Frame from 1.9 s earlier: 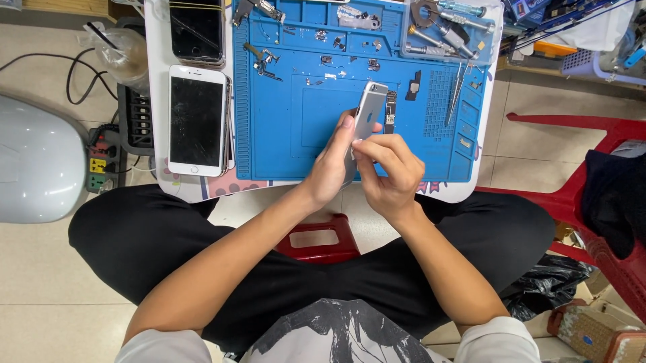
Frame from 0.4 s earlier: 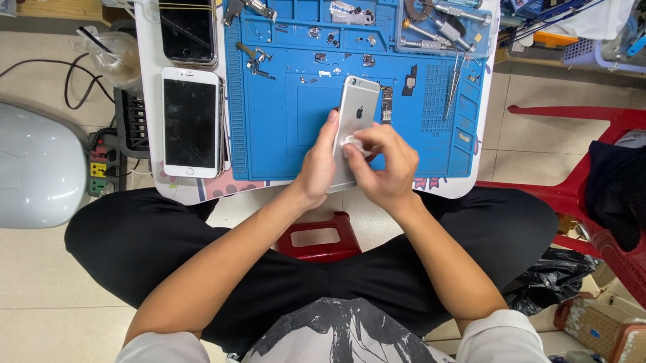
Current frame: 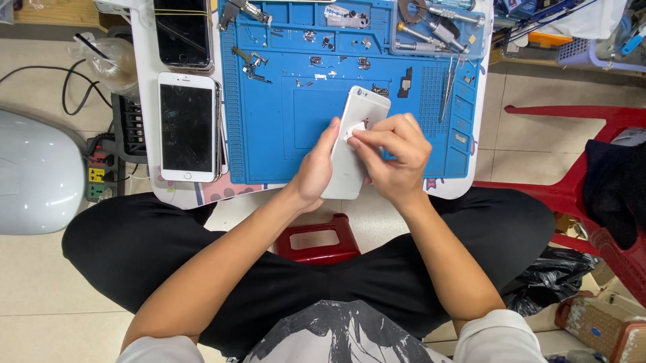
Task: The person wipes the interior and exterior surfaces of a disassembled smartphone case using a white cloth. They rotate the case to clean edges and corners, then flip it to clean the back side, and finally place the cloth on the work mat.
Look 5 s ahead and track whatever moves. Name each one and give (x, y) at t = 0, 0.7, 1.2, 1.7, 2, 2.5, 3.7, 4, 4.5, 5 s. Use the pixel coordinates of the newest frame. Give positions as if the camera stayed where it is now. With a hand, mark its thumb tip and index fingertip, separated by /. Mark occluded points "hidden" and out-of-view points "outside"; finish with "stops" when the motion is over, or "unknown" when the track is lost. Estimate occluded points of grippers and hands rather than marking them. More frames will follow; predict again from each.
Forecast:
silver iPhone back housing: (356, 143) (367, 163) (364, 166) (368, 168) (370, 158) (367, 155) (348, 131) (345, 124) (340, 120) (337, 117)
white cloth: (356, 129) (392, 110) (382, 112) (391, 115) (417, 104) (427, 109) (396, 106) (383, 132) (369, 120) (366, 131)
left hand: (339, 126)/(373, 131) (361, 135)/(394, 145) (362, 135)/(393, 155) (365, 140)/(393, 150) (354, 125)/(401, 143) (353, 126)/(388, 133) (329, 108)/(370, 110) (315, 97)/(372, 104) (316, 104)/(358, 106) (317, 102)/(357, 111)
right hand: (350, 133)/(353, 132) (391, 107)/(386, 109) (384, 106)/(382, 128) (395, 103)/(394, 137) (440, 92)/(410, 109) (446, 92)/(432, 99) (414, 99)/(414, 87) (393, 120)/(393, 111) (380, 111)/(370, 128) (367, 120)/(363, 137)

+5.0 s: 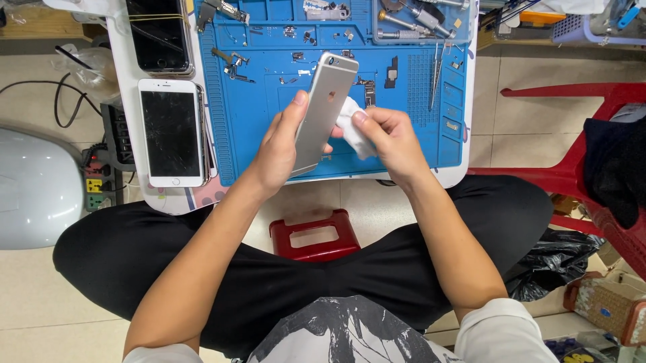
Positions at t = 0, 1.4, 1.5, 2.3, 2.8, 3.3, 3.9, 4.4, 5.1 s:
silver iPhone back housing: (322, 115) (343, 161) (343, 163) (346, 160) (345, 159) (342, 140) (341, 156) (354, 164) (352, 162)
white cloth: (354, 127) (356, 125) (356, 129) (356, 122) (355, 124) (410, 86) (356, 94) (378, 115) (374, 116)
left hand: (299, 101)/(343, 107) (347, 128)/(376, 157) (346, 128)/(375, 158) (340, 121)/(378, 148) (339, 122)/(378, 147) (320, 110)/(375, 129) (340, 120)/(377, 145) (351, 132)/(381, 154) (345, 133)/(377, 139)
right hand: (354, 116)/(352, 133) (369, 109)/(361, 117) (366, 116)/(362, 121) (373, 107)/(364, 117) (357, 115)/(354, 117) (437, 77)/(427, 78) (362, 131)/(353, 99) (374, 117)/(377, 105) (371, 117)/(367, 109)

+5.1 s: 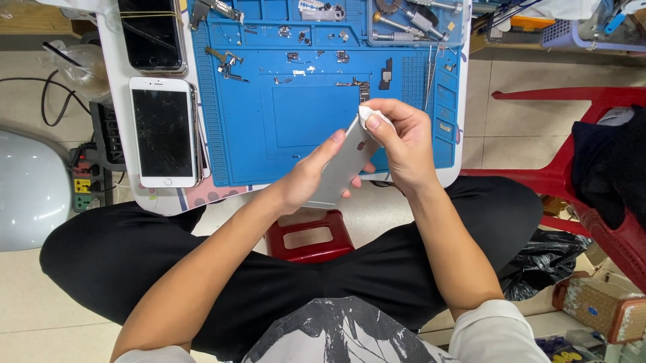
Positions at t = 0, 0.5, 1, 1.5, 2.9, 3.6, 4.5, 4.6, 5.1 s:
silver iPhone back housing: (347, 161) (349, 160) (352, 158) (333, 137) (331, 137) (340, 136) (336, 133) (336, 140) (335, 143)
white cloth: (369, 116) (368, 101) (382, 98) hidden (350, 103) (355, 146) (356, 108) (353, 105) (365, 105)
left hand: (341, 132)/(372, 139) (339, 123)/(381, 143) (336, 122)/(384, 139) (362, 155)/(334, 92) (332, 137)/(335, 116) (330, 144)/(344, 114) (333, 138)/(342, 112) stops
right hand: (367, 117)/(363, 109) (379, 102)/(368, 92) (400, 92)/(386, 89) (360, 117)/(357, 109) (349, 115)/(344, 108) (356, 121)/(350, 111) (350, 115)/(351, 117) stops

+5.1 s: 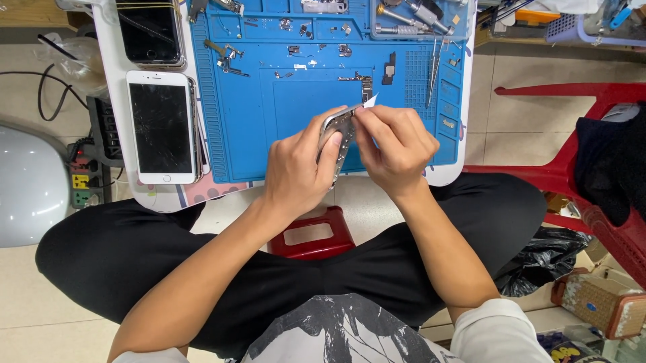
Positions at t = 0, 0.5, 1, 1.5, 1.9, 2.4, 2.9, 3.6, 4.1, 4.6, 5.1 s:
silver iPhone back housing: (338, 141) (342, 138) (342, 142) (351, 140) (343, 144) (336, 144) (350, 132) (327, 143) (345, 132) (316, 141) (319, 140)
white cloth: (369, 102) (364, 111) (362, 109) (360, 106) (358, 129) (356, 154) (354, 157) (358, 172) (357, 147) (368, 116) (421, 86)
left hand: (336, 136)/(345, 111) (341, 140)/(349, 115) (341, 138)/(348, 116) (346, 150)/(358, 122) (340, 143)/(348, 114) (336, 142)/(344, 115) (333, 139)/(352, 109) (326, 152)/(355, 123) (333, 138)/(348, 108) (310, 112)/(313, 73) (317, 112)/(318, 77)
right hand: (358, 113)/(354, 112) (360, 111)/(367, 102) (363, 112)/(367, 120) (367, 124)/(366, 122) (376, 116)/(361, 116) (362, 116)/(353, 115) (358, 110)/(349, 103) (360, 119)/(353, 115) (357, 112)/(355, 105) (397, 98)/(389, 99) (460, 75)/(451, 71)

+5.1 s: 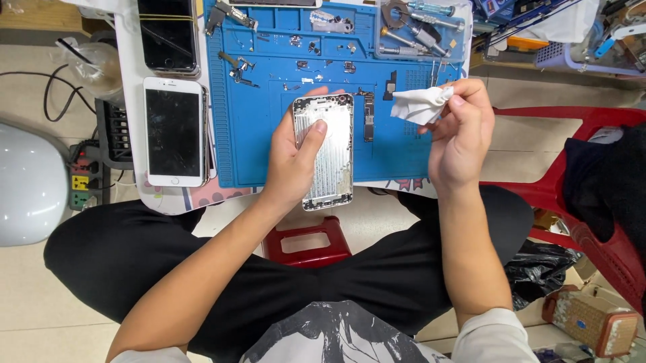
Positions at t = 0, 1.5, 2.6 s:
silver iPhone back housing: (325, 151) (313, 147) (314, 114)
white cloth: (421, 105) (452, 37) (452, 37)
left hand: (324, 125)/(326, 92) (310, 116)/(307, 92) (283, 121)/(294, 126)
right hand: (457, 97)/(449, 92) (498, 21)/(496, 12) (319, 152)/(339, 80)

